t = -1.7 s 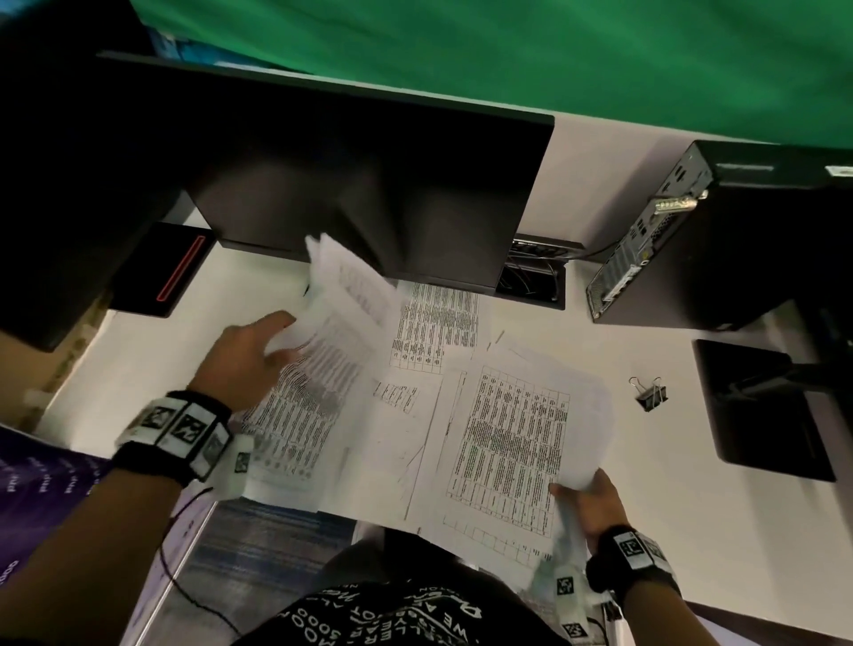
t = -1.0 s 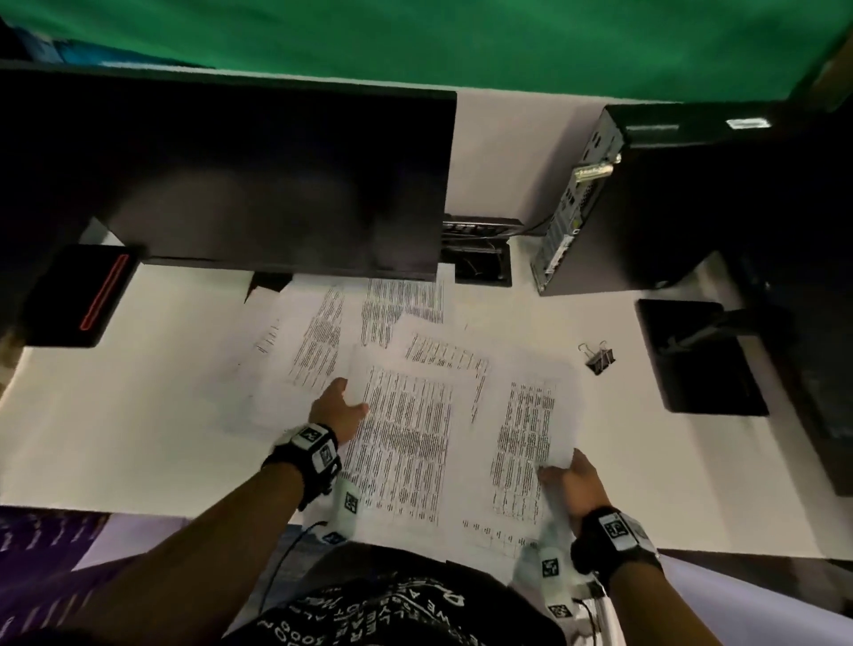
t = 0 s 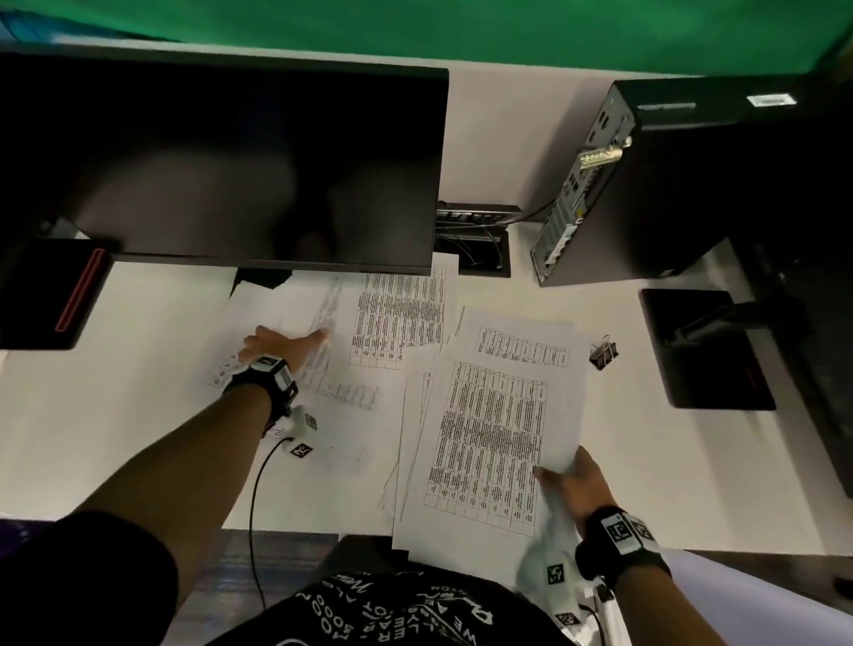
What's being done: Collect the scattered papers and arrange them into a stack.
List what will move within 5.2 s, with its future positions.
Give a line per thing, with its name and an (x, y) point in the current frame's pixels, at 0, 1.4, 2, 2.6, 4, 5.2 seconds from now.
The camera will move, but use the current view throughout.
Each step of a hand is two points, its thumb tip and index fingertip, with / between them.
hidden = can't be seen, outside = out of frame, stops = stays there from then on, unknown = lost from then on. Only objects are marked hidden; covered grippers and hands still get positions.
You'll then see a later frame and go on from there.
stack of printed papers: (490, 446) (488, 474) (490, 436) (493, 440) (492, 438) (501, 441)
bunch of printed table sheets: (327, 366) (463, 342) (490, 417) (491, 420) (490, 417) (500, 422)
bunch of printed table sheets: (400, 317) (400, 317) (400, 317) (400, 317) (375, 314) (305, 365)
left hand: (328, 332)/(260, 333) (393, 390)/(381, 353) (377, 395)/(344, 375) (355, 360)/(298, 349) (381, 336)/(329, 337) (292, 354)/(272, 330)

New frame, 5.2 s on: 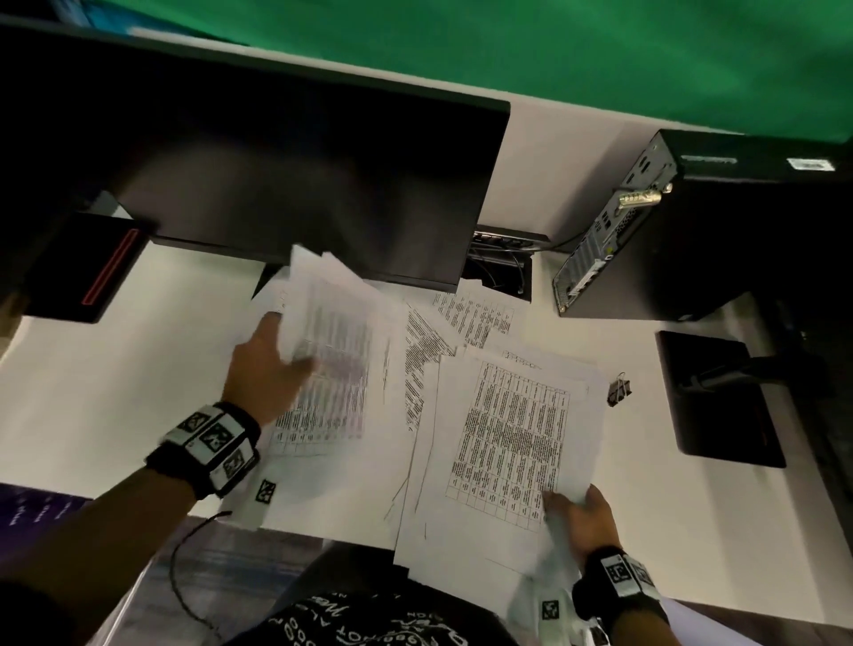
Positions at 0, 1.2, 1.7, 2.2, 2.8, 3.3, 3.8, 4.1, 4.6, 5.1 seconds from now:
stack of printed papers: (507, 466) (515, 487) (502, 472) (492, 470) (485, 464) (482, 466) (497, 533) (462, 473) (487, 483) (480, 476)
bunch of printed table sheets: (336, 366) (519, 473) (493, 450) (469, 448) (459, 451) (460, 460) hidden hidden hidden hidden
fanned bunch of printed sheets: (274, 347) (274, 347) (313, 380) (332, 396) (269, 383) (248, 342) (417, 394) (446, 467) (488, 498) (479, 486)
bunch of printed sheets: hidden hidden (358, 425) (358, 425) (358, 425) (358, 425) (358, 425) (358, 425) (358, 425) (381, 434)
left hand: (317, 354)/(302, 328) (434, 385)/(440, 353) (347, 392)/(349, 362) (277, 367)/(231, 346) (218, 343)/(178, 331) (159, 334)/(160, 310) (339, 393)/(347, 376) (381, 442)/(382, 425) (420, 429)/(413, 413) (368, 422)/(330, 385)
right hand: (542, 494)/(552, 495) (575, 521)/(582, 502) (561, 508)/(565, 495) (546, 501)/(555, 495) (529, 495)/(544, 497) (530, 493)/(545, 494) (534, 486)/(545, 487) (537, 494)/(539, 490) (528, 502)/(546, 483) (533, 497)/(540, 486)

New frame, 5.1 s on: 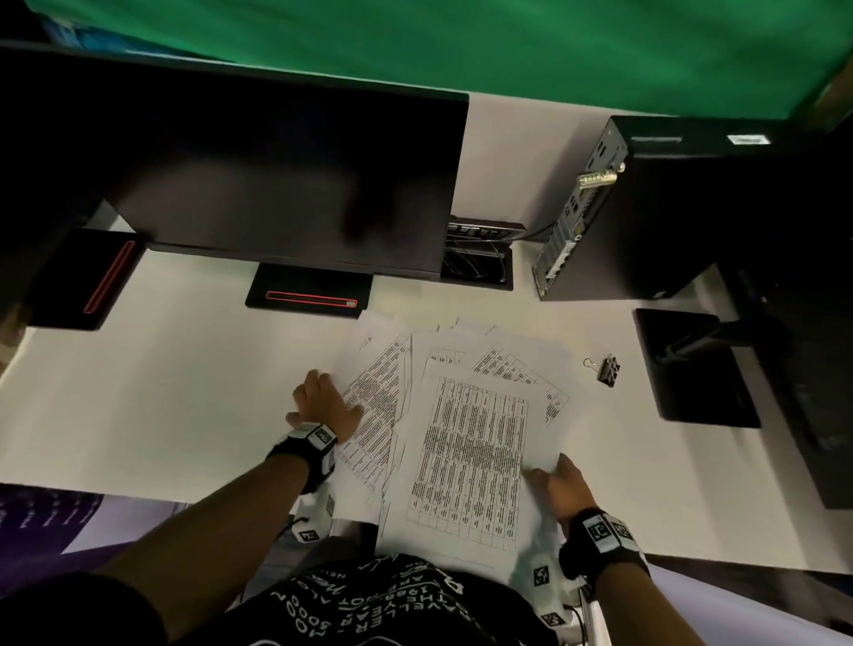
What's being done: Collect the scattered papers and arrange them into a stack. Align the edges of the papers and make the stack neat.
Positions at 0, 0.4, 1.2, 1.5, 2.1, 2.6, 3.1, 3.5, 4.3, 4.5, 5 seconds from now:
stack of printed papers: (473, 453) (473, 452) (469, 489) (470, 444) (498, 310) (441, 324) (437, 331) (431, 315) (425, 325) (424, 316) (423, 329)
bunch of printed sheets: (373, 406) (371, 403) (456, 341) (464, 435) hidden hidden hidden hidden hidden hidden hidden
left hand: (363, 407)/(325, 375) (372, 415)/(344, 395) (399, 338)/(391, 320) (420, 436)/(401, 389) (411, 324)/(409, 301) (369, 325)/(359, 296) (367, 310)/(360, 282) (350, 315)/(348, 272) (339, 321)/(348, 272) (349, 294)/(352, 266) (340, 319)/(347, 263)
right hand: (524, 468)/(531, 459) (525, 468)/(528, 457) (528, 456)/(532, 455) (525, 430)/(534, 443) (535, 392)/(539, 364) (506, 369)/(523, 323) (501, 358)/(516, 326) (489, 352)/(515, 311) (485, 358)/(518, 304) (486, 338)/(519, 299) (489, 354)/(521, 310)

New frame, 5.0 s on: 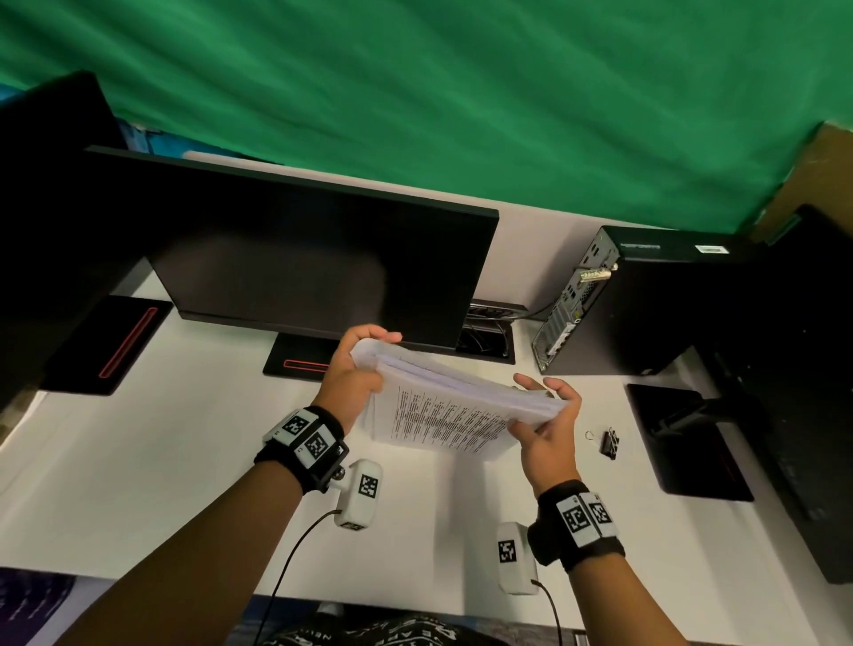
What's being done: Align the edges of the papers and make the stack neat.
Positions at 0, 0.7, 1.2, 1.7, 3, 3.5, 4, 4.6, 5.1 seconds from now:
stack of printed papers: (453, 402) (454, 383) (451, 385) (448, 389) (448, 390) (448, 396) (436, 400) (412, 427) (410, 427)
left hand: (377, 391)/(388, 341) (400, 354)/(398, 333) (402, 326)/(401, 319) (391, 327)/(398, 322) (394, 320)/(402, 319) (407, 348)/(407, 315) (375, 355)/(379, 336) (342, 424)/(332, 395) (334, 367)/(334, 371)
right hand: (510, 427)/(541, 387) (505, 394)/(520, 372) (512, 369)/(518, 359) (524, 365)/(513, 360) (524, 363)/(514, 356) (500, 373)/(515, 353) (493, 369)/(577, 326) (467, 442)/(485, 417) (500, 398)/(494, 407)

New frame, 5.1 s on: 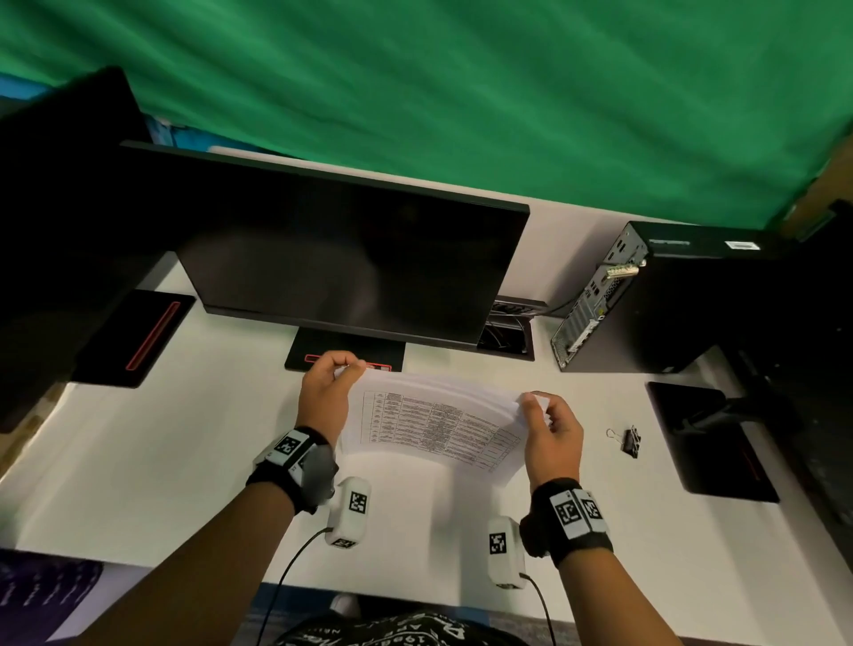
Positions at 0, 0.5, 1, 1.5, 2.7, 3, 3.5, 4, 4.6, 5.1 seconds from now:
stack of printed papers: (437, 422) (440, 425) (438, 426) (445, 424) (437, 421) (437, 419) (436, 420) (438, 416) (444, 401) (464, 385)
left hand: (361, 362)/(361, 365) (358, 368)/(369, 364) (352, 372)/(373, 367) (355, 423)/(367, 395) (356, 361)/(368, 367) (349, 359)/(371, 350) (351, 364)/(367, 369) (359, 358)/(372, 365) (424, 381)/(408, 320) (403, 328)/(402, 304)
right hand: (527, 395)/(521, 404) (525, 397)/(524, 398) (526, 399)/(528, 398) (527, 464)/(538, 409) (522, 391)/(516, 396) (525, 394)/(512, 394) (523, 391)/(516, 399) (519, 390)/(515, 390) (503, 377)/(499, 364) (523, 347)/(541, 320)

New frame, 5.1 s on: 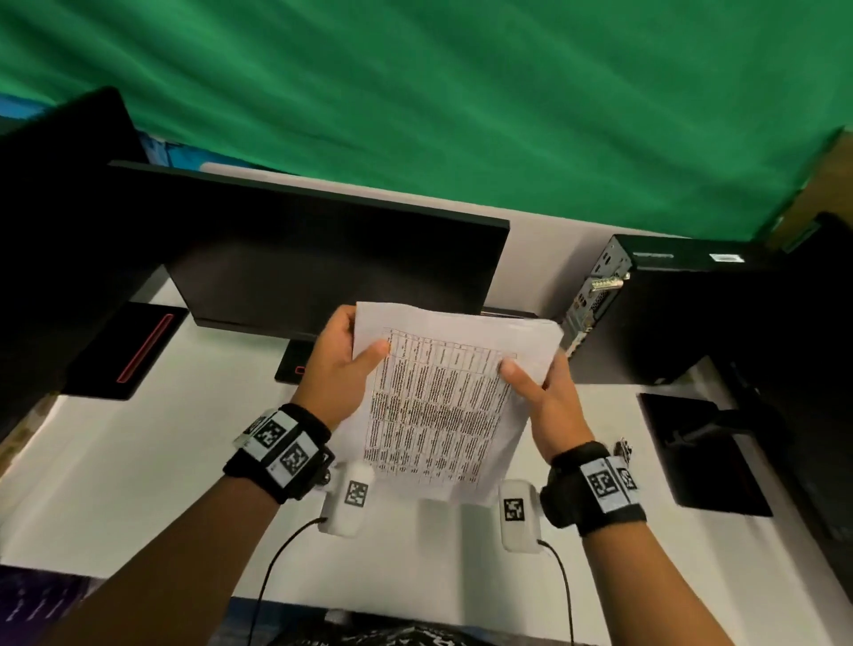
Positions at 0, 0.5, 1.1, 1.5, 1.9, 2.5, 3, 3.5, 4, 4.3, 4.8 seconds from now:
stack of printed papers: (443, 400) (430, 411) (427, 407) (427, 406) (431, 409) (428, 404) (421, 410) (417, 409) (430, 392) (420, 417) (425, 421)
left hand: (383, 343)/(381, 319) (388, 387)/(373, 369) (369, 338)/(379, 348) (376, 343)/(381, 346) (377, 369)/(378, 350) (371, 380)/(367, 353) (373, 392)/(376, 369) (371, 390)/(373, 367) (373, 367)/(371, 340) (373, 403)/(365, 369) (370, 417)/(367, 388)
right hand: (500, 362)/(522, 335) (462, 414)/(483, 394) (499, 365)/(483, 380) (491, 373)/(492, 368) (484, 397)/(492, 385) (484, 411)/(496, 388) (434, 432)/(464, 358) (405, 419)/(413, 344) (487, 393)/(500, 363) (474, 426)/(482, 412) (471, 435)/(486, 410)

